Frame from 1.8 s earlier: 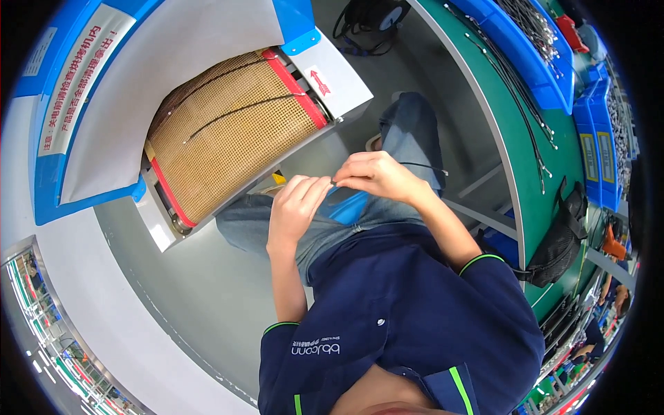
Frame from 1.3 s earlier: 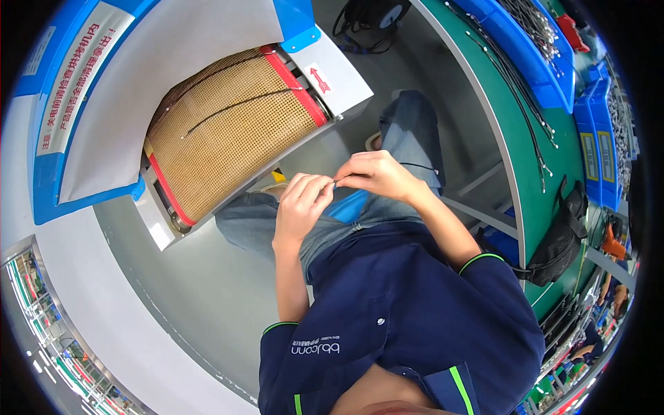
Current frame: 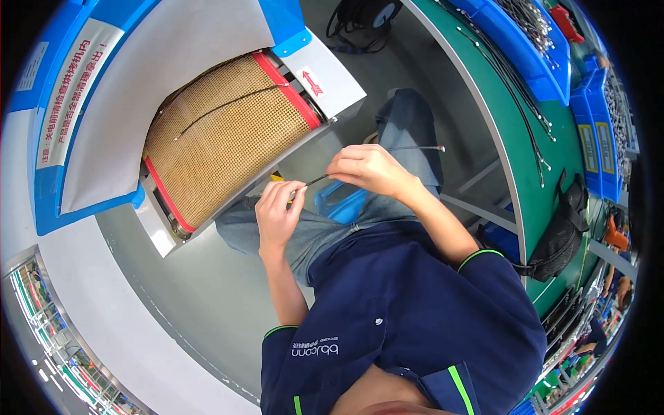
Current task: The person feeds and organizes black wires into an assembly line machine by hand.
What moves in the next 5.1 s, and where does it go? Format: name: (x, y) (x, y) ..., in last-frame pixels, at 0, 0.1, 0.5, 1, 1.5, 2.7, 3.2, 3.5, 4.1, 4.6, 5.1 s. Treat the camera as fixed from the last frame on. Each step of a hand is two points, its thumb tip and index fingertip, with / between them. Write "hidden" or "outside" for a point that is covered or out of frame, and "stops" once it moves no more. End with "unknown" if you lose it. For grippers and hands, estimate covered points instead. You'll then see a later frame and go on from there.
black wire with metal ends: (358, 161) (358, 159) (316, 163) (316, 165) (318, 174) (277, 171) (279, 181) (282, 187) (218, 150) (231, 132) (231, 132)
left hand: (303, 189)/(299, 184) (302, 189)/(299, 184) (255, 200)/(252, 199) (251, 205)/(247, 203) (247, 212)/(244, 210) (210, 211)/(207, 210) (209, 217)/(206, 216) (210, 218)/(204, 217) (166, 181)/(164, 180) (158, 191)/(151, 180) (227, 199)/(223, 188)
right hand: (335, 178)/(332, 169) (333, 178)/(329, 171) (387, 144)/(386, 138) (387, 145)/(386, 137) (388, 164)/(390, 160) (362, 162)/(349, 153) (357, 165)/(355, 155) (357, 176)/(356, 166) (274, 139)/(276, 131) (424, 74)/(421, 59) (552, 103)/(555, 102)

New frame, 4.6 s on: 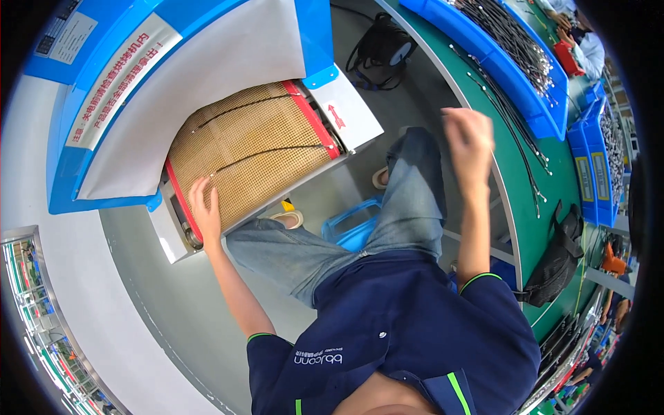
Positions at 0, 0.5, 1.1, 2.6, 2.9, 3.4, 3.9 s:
black wire with metal ends: hidden (534, 147) (579, 141) (409, 195) (408, 206) (394, 214) (378, 208)
left hand: (213, 188)/(207, 178) (287, 201)/(284, 191) (326, 199)/(325, 186) (382, 214)/(379, 207) (390, 232)/(391, 226) (370, 243)/(369, 241) (342, 238)/(341, 237)
right hand: (449, 121)/(448, 111) (537, 137)/(539, 136) (583, 148)/(587, 143) (395, 210)/(392, 204) (402, 228)/(399, 221) (389, 237)/(390, 233) (380, 225)/(378, 220)

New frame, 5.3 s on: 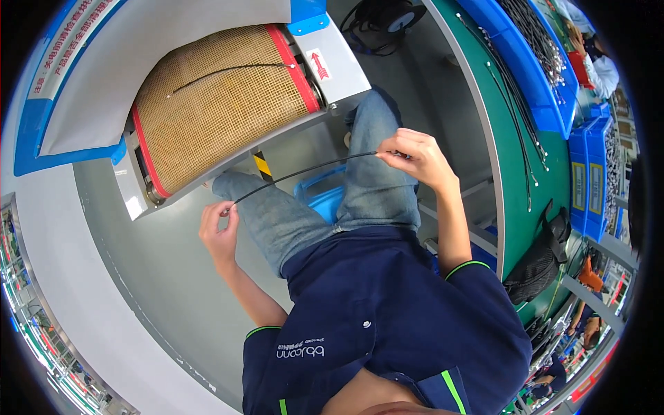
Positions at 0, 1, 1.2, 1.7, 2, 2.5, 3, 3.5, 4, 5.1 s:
black wire with metal ends: (301, 171) (220, 83) stops
black wire with metal ends: hidden hidden hidden hidden hidden hidden (600, 195) (447, 190) (401, 181) (362, 182)
right hand: (380, 155)/(383, 151) (353, 78)/(350, 59) (547, 94)/(554, 82) (575, 132)/(578, 135) (581, 143)/(585, 148) (589, 145)/(606, 137) (600, 188)/(604, 187) (475, 198)/(472, 184) (377, 197)/(367, 188) (324, 196)/(320, 186)

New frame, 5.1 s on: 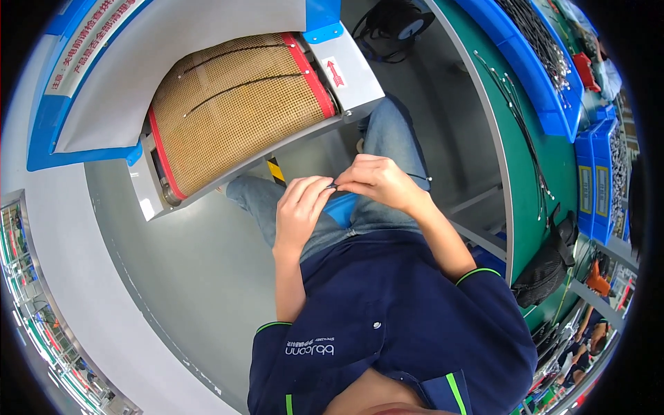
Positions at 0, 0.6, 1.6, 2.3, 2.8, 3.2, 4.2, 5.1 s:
black wire with metal ends: (378, 177) (378, 180) (369, 169) (321, 151) (322, 146) (322, 157) (323, 179) (274, 100)
left hand: (331, 188)/(328, 180) (329, 191)/(328, 186) (314, 182)/(311, 178) (261, 184)/(257, 181) (264, 192)/(262, 189) (258, 199)/(255, 195) unknown
right hand: (344, 189)/(341, 180) (342, 191)/(342, 182) (367, 171)/(364, 162) (400, 141)/(401, 135) (394, 138)/(398, 132) (409, 147)/(403, 139) (407, 165)/(414, 160) (375, 97)/(378, 89)

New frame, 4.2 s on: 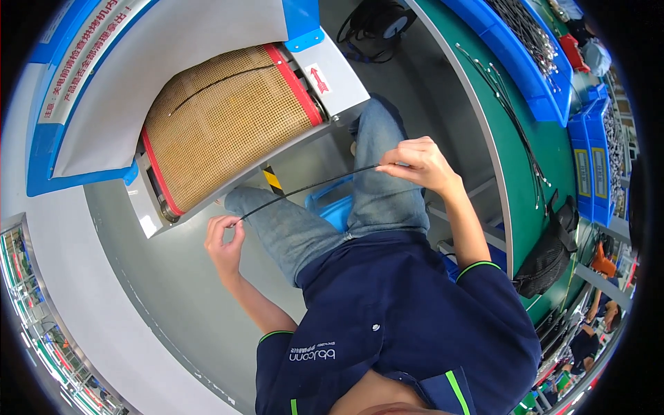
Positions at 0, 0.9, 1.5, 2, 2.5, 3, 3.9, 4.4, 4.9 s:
black wire with metal ends: (306, 188) (253, 114) (252, 121) stops
bunch of black wires: (517, 122) (517, 122) (542, 146) (534, 142) (524, 139) (356, 207) (340, 212) (339, 208) (345, 212)
right hand: (380, 168)/(386, 163) (341, 104)/(343, 95) (604, 204)/(615, 197) (575, 177)/(581, 180) (526, 144)/(533, 141) (366, 223)/(359, 212) (349, 209)/(351, 206) (363, 198)/(361, 191) (362, 192)/(362, 187)

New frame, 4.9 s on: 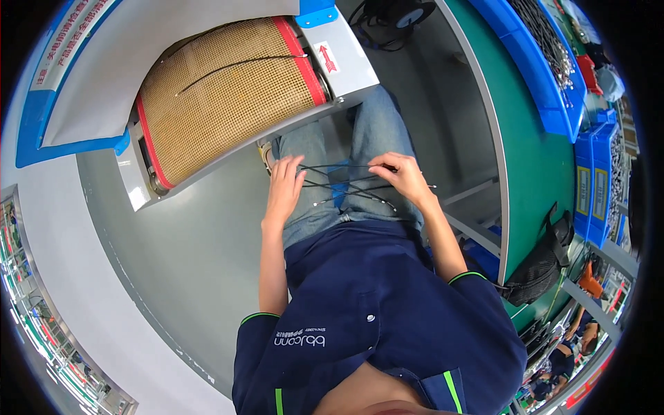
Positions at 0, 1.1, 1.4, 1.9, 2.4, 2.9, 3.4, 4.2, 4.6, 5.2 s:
black wire with metal ends: (348, 166) (397, 163) (395, 164) (395, 167) (391, 163) (376, 156) (374, 151) (372, 142) (360, 134) (349, 133)
left hand: (304, 173)/(300, 157) (340, 180)/(338, 172) (343, 179)/(338, 172) (342, 178)/(337, 170) (344, 172)/(340, 162) (333, 169)/(333, 160) (326, 166)/(326, 160) (291, 165)/(289, 159) (269, 169)/(267, 165) (259, 166)/(256, 161)
right hand: (373, 168)/(373, 163) (358, 178)/(353, 169) (356, 176)/(354, 167) (356, 179)/(355, 170) (356, 170)/(356, 162) (361, 164)/(361, 156) (376, 157)/(374, 148) (419, 140)/(421, 134) (436, 133)/(436, 128) (425, 132)/(431, 128)

